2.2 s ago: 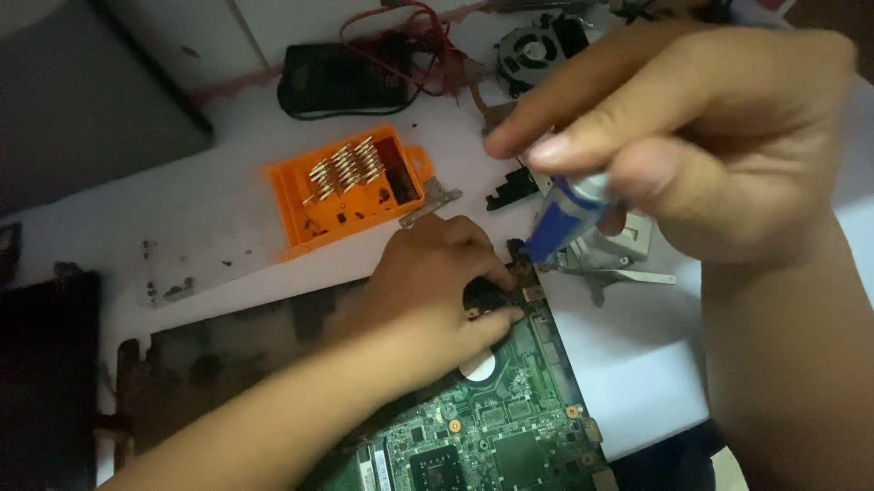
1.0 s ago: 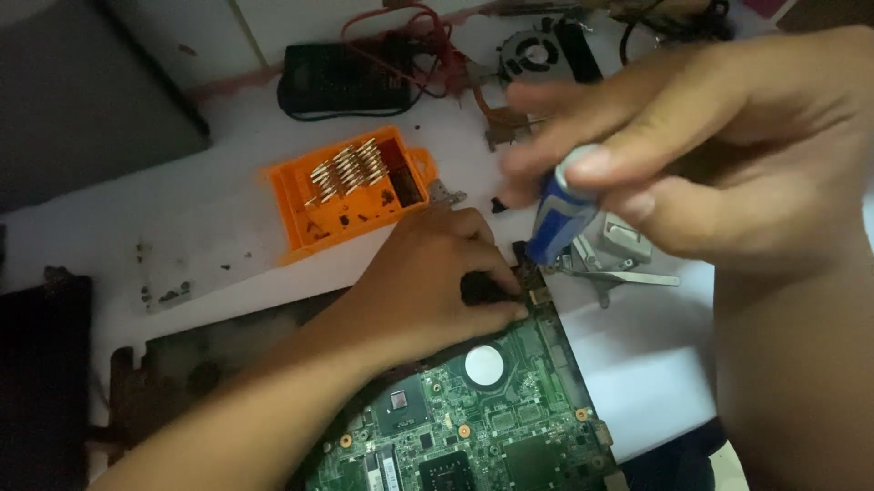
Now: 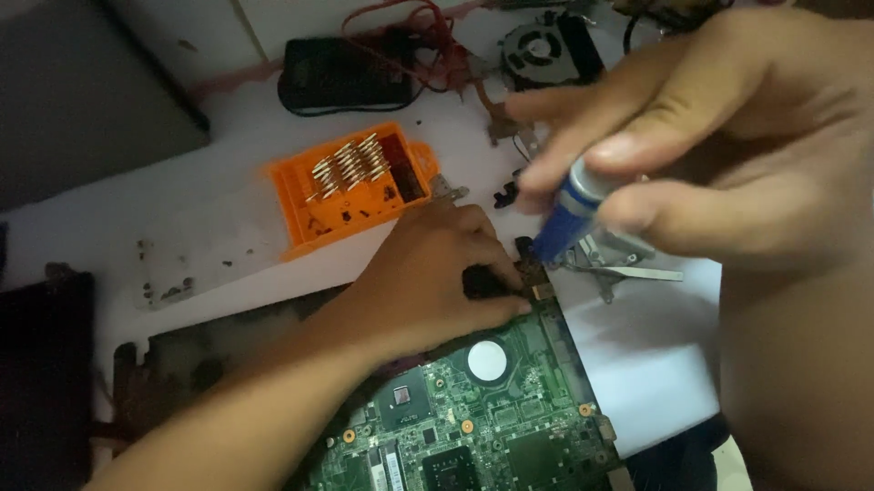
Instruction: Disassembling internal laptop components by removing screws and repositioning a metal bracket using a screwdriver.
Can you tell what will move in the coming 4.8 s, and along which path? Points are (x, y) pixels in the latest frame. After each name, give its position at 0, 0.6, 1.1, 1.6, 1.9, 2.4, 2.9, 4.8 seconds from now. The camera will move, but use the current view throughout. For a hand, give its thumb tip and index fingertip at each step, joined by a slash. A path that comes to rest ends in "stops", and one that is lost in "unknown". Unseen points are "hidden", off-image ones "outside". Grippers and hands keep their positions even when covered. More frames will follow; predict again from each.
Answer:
blue screwdriver: (569, 218) (581, 217) (582, 214) (566, 213) (577, 221) (595, 198) (581, 215) (594, 210)
right hand: (621, 233)/(628, 143) (625, 219)/(626, 178) (604, 242)/(611, 162) (587, 201)/(594, 167) (630, 228)/(601, 191) (620, 239)/(607, 151) (607, 134)/(555, 46) (555, 66)/(576, 29)

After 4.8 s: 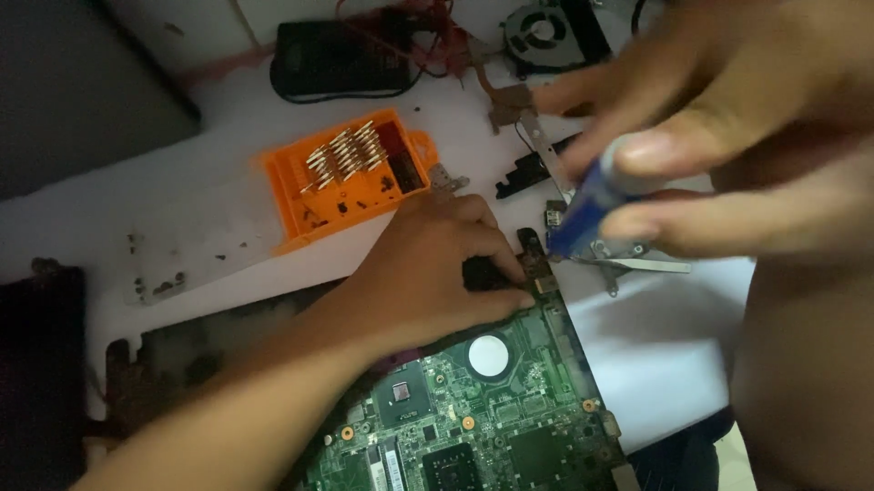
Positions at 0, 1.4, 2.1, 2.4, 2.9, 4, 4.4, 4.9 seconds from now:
blue screwdriver: (595, 202) (597, 196) (589, 202) (604, 202) (618, 244) (589, 209) (588, 214) (649, 244)
left hand: (531, 306)/(521, 283) (529, 304)/(522, 283) (530, 305)/(521, 280) (543, 295)/(544, 242) (567, 269)/(587, 256) (567, 270)/(563, 220) (558, 256)/(564, 236) (471, 215)/(521, 220)
right hand: (555, 47)/(578, 7) (633, 170)/(554, 155) (662, 211)/(650, 148) (666, 223)/(654, 141) (651, 275)/(640, 162) (619, 175)/(520, 169) (601, 162)/(524, 192) (732, 256)/(813, 140)

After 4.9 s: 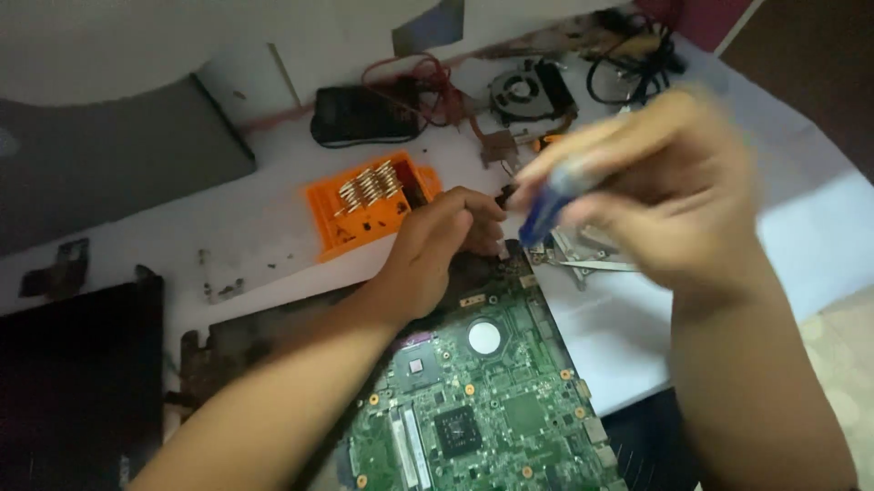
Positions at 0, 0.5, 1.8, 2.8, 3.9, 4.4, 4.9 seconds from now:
blue screwdriver: (549, 207) (784, 301) (588, 288) outside outside outside outside
long metal bracket: (519, 180) (519, 180) (549, 305) outside outside outside outside
black laptop speaker module: (507, 196) (507, 196) hidden outside outside outside outside
laptop base with green motherboard: (396, 402) (396, 402) (404, 441) outside stops
left hand: (464, 212)/(500, 218) (520, 305)/(515, 290) outside/(418, 486) outside outside outside outside
right hand: (587, 210)/(610, 154) (709, 303)/(721, 269) (526, 277)/(527, 286) outside outside outside outside

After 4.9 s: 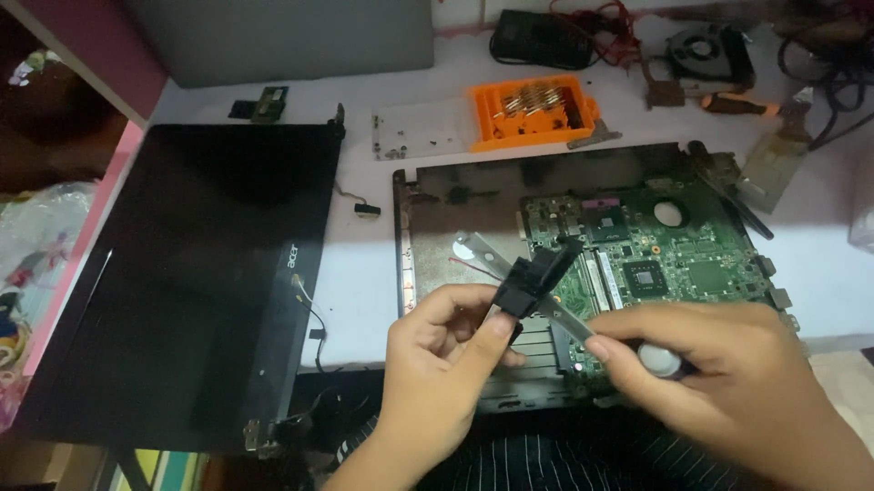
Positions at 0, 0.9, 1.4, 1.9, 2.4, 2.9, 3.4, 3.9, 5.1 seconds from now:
blue screwdriver: (661, 361) (634, 312) (630, 302) (596, 325) (606, 315) (602, 320) (727, 324) (843, 130) (804, 106)
long metal bracket: (544, 300) (542, 232) stops
black laptop speaker module: (527, 286) (517, 315) (519, 317) (509, 303) (526, 314) (524, 317) (595, 308) (747, 77) hidden
left hand: (507, 321)/(509, 300) (453, 334)/(468, 319) (483, 336)/(501, 295) (467, 309)/(491, 276) (492, 335)/(504, 294) (490, 336)/(505, 297) (495, 347)/(483, 268) (460, 295)/(452, 259) (462, 291)/(447, 251)
right hand: (600, 348)/(590, 338) (570, 316)/(542, 292) (551, 319)/(533, 265) (524, 341)/(517, 263) (531, 326)/(534, 288) (536, 329)/(529, 295) (621, 312)/(624, 274) (770, 68)/(778, 82) (769, 113)/(796, 58)

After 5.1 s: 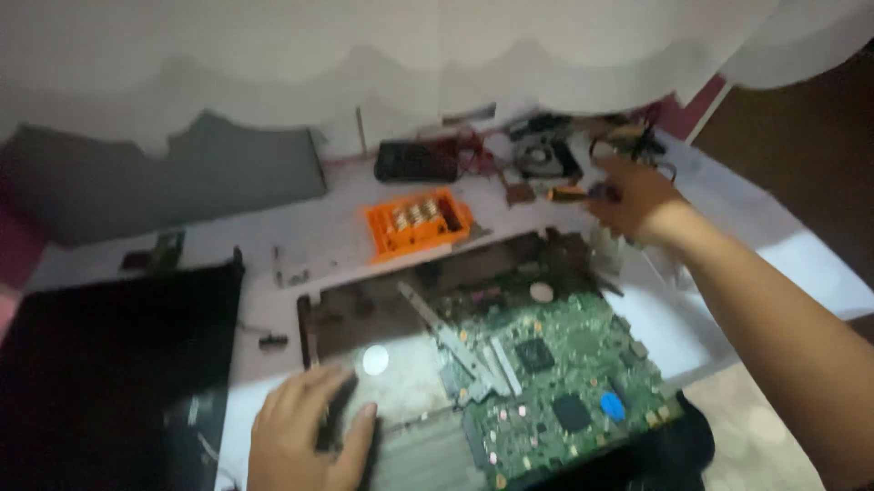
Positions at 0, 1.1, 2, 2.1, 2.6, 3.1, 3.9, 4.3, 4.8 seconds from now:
blue screwdriver: (609, 195) (553, 228) (553, 228) (553, 228) (553, 228) (553, 228) (553, 228) (553, 228) hidden
long metal bracket: (448, 338) (440, 325) (384, 395) (401, 388) (404, 388) (380, 365) (381, 391) (336, 389) (346, 385)
left hand: (370, 408)/(350, 371) (209, 457)/(244, 397) (308, 418)/(296, 380) (335, 421)/(327, 388) (366, 445)/(359, 429) (319, 460)/(343, 426) (221, 455)/(281, 412) (298, 444)/(302, 421) (257, 461)/(273, 418)
right hand: (588, 203)/(594, 162) (479, 370)/(498, 369) (471, 403)/(458, 372) (479, 378)/(476, 362) (458, 351)/(476, 301) (379, 390)/(372, 400) (391, 357)/(381, 366) (348, 368)/(328, 330) (372, 471)/(363, 433)

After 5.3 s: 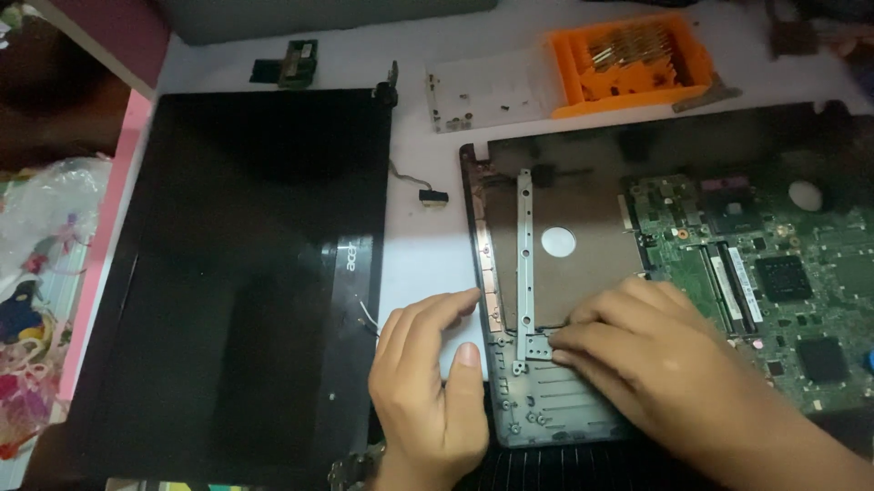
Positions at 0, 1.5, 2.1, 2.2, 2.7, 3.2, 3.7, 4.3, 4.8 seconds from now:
long metal bracket: (526, 270) (526, 269) (491, 268) (482, 262) (487, 262) (487, 260) (490, 267) (490, 271) (490, 275)
left hand: (465, 344)/(476, 297) (512, 332)/(512, 331) (502, 328)/(501, 293) (497, 320)/(497, 290) (500, 315)/(495, 278) (497, 312)/(489, 278) (486, 317)/(493, 294) (487, 314)/(489, 283) (487, 315)/(490, 285)
right hand: (562, 366)/(554, 345) (566, 372)/(561, 347) (556, 370)/(548, 346) (546, 358)/(542, 336) (545, 352)/(537, 328) (549, 353)/(527, 331) (547, 363)/(532, 342) (548, 366)/(533, 349) (547, 357)/(535, 340)

